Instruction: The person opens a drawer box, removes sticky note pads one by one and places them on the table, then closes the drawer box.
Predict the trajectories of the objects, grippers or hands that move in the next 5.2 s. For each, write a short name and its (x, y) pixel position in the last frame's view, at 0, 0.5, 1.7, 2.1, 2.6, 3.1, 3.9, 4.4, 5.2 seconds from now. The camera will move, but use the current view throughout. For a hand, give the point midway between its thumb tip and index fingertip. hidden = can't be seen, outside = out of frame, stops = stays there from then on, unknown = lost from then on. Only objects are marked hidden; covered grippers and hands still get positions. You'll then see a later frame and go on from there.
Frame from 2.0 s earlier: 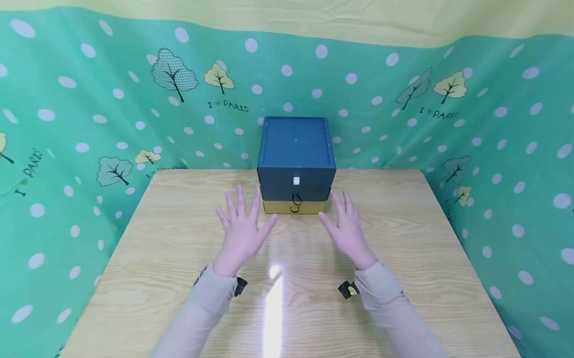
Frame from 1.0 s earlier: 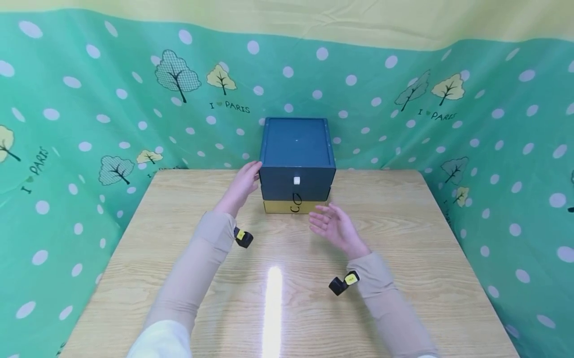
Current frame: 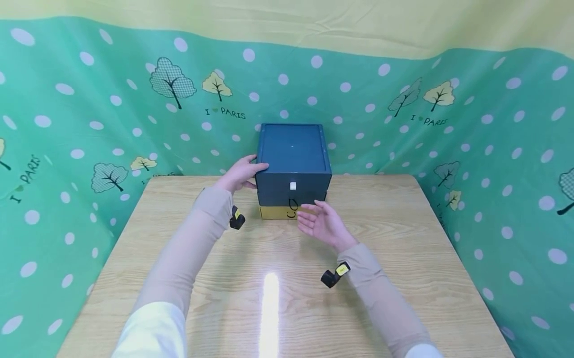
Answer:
right hand: (304, 203) (297, 194) (290, 187) (288, 187) (287, 187) (287, 187) (286, 190) (287, 193) (287, 199)

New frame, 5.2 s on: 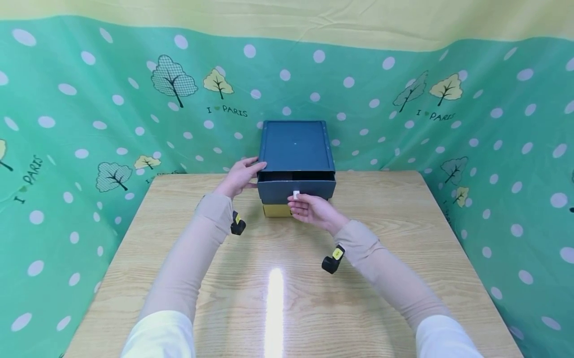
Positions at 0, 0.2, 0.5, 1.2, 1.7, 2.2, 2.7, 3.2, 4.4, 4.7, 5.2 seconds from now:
dark blue drawer with white tab: (296, 191) (296, 192) (296, 193) (297, 195) (297, 198) (298, 201) (298, 204) (298, 207) (298, 212) (298, 214) (299, 217)
right hand: (290, 198) (290, 198) (290, 200) (291, 203) (289, 207) (290, 211) (289, 214) (289, 218) (291, 224) (291, 226) (291, 230)

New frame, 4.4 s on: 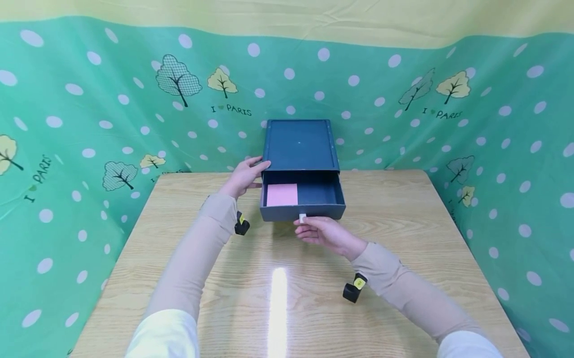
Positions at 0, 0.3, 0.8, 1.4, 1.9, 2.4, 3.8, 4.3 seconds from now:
dark blue drawer with white tab: (302, 212) (302, 213) (303, 216) (303, 221) (303, 224) (304, 227) (303, 236) (304, 238)
right hand: (295, 223) (295, 225) (295, 229) (296, 234) (295, 237) (296, 242) (297, 253) (298, 262)

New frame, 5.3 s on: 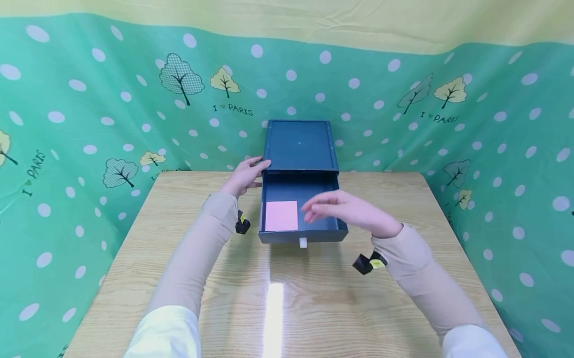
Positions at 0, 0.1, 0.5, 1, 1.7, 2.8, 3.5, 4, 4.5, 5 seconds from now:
pink sticky note pad: (282, 216) (282, 216) (282, 216) (282, 216) (282, 216) (282, 216) (287, 217) (289, 216) (294, 214) (296, 209)
right hand: (303, 211) (302, 201) (288, 176) (277, 176) (275, 189) (279, 212) (281, 214) (280, 216) (284, 216) (286, 207)

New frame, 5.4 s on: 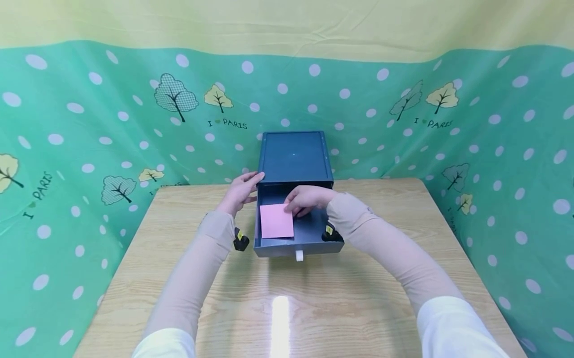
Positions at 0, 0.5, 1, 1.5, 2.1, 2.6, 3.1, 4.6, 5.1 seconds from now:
pink sticky note pad: (276, 221) (277, 214) (278, 204) (282, 196) (298, 189) (310, 187) (326, 182) (370, 192) (372, 201)
right hand: (280, 213) (280, 205) (284, 196) (287, 186) (303, 179) (312, 176) (330, 173) (374, 185) (378, 196)

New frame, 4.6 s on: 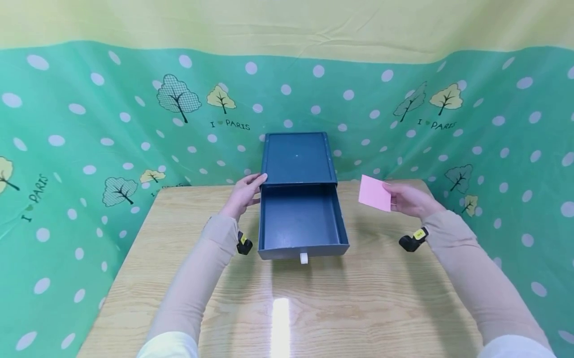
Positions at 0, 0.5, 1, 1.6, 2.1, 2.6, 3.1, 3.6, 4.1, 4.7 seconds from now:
pink sticky note pad: (375, 194) (376, 203) (380, 218) (382, 227) (375, 230) stops
right hand: (378, 187) (382, 198) (384, 215) (387, 224) stops

